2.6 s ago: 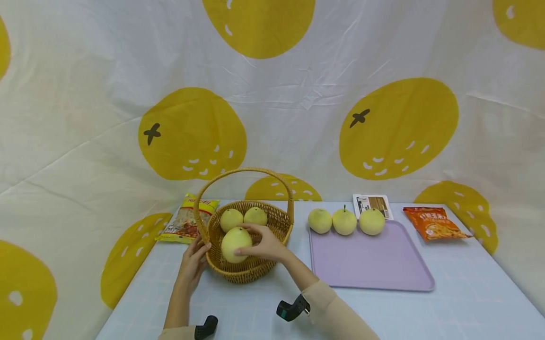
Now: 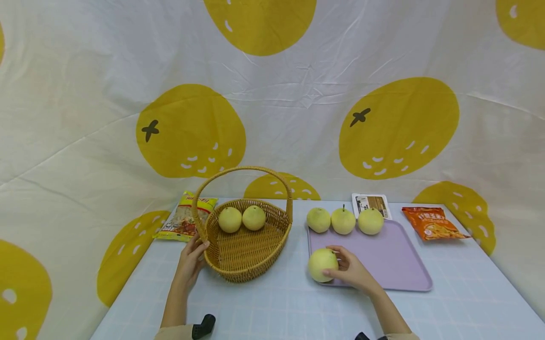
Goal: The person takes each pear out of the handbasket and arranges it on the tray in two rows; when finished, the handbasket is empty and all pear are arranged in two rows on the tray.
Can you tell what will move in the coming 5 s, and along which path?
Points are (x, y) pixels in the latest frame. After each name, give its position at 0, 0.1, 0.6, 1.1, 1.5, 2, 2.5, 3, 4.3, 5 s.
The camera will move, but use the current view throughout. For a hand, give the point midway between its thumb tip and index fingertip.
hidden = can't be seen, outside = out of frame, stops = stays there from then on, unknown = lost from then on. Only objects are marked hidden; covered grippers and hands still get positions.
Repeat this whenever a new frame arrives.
right hand: (325, 262) (327, 263) (324, 262) (324, 261) (324, 259) (324, 252) (300, 228) (261, 223) (252, 211) (250, 222)

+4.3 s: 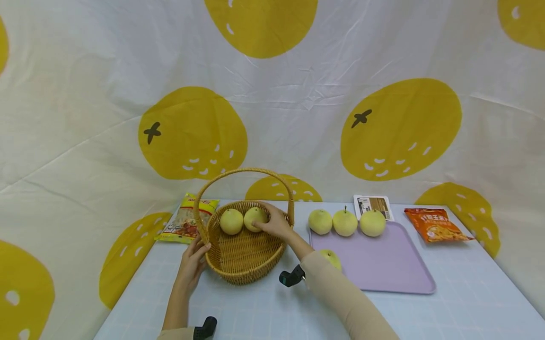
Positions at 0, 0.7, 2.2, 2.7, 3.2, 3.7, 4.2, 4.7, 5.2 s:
yellow pear: (255, 219) (253, 229) (264, 233) (277, 235) (294, 233) (314, 231) (336, 230) (352, 237) (356, 249)
right hand: (253, 213) (251, 224) (261, 230) (274, 232) (292, 231) (314, 228) (338, 228) (354, 234) (357, 246)

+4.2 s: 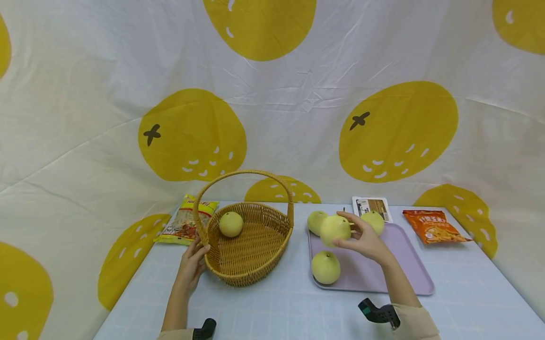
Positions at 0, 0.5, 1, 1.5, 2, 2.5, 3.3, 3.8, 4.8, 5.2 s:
yellow pear: (335, 231) (350, 238) (355, 250) (354, 257) (355, 267) (355, 272) stops
right hand: (336, 229) (353, 235) (356, 247) (357, 254) (358, 264) (358, 270) (358, 271) (361, 264) (321, 225) (297, 218)

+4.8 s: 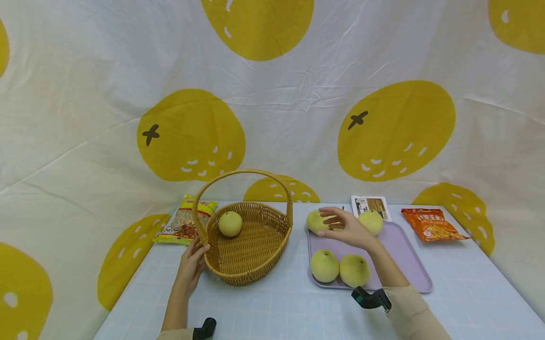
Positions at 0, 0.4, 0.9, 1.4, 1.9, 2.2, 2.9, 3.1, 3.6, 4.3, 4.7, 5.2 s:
yellow pear: (230, 224) (230, 224) (230, 224) (230, 224) (230, 224) (230, 224) (225, 238) (225, 243) (230, 242) (245, 240) (263, 237) (296, 236)
right hand: (320, 224) (296, 217) (264, 226) (241, 223) (227, 216) (227, 220) (223, 235) (222, 240) (225, 237) (241, 235) (260, 231) (295, 230)

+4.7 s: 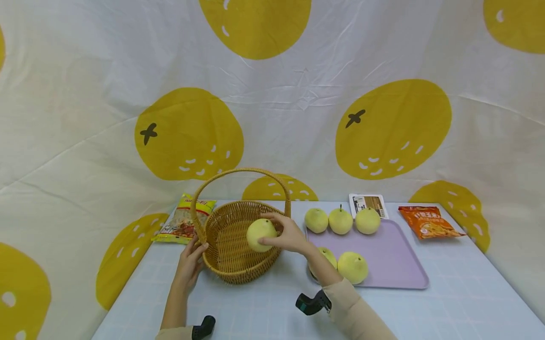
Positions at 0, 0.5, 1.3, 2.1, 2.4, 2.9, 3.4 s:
yellow pear: (261, 235) (294, 235) (356, 235) (389, 250) (390, 257) (389, 262) (389, 266)
right hand: (259, 230) (293, 228) (359, 227) (394, 244) (396, 251) (394, 256) (392, 260)

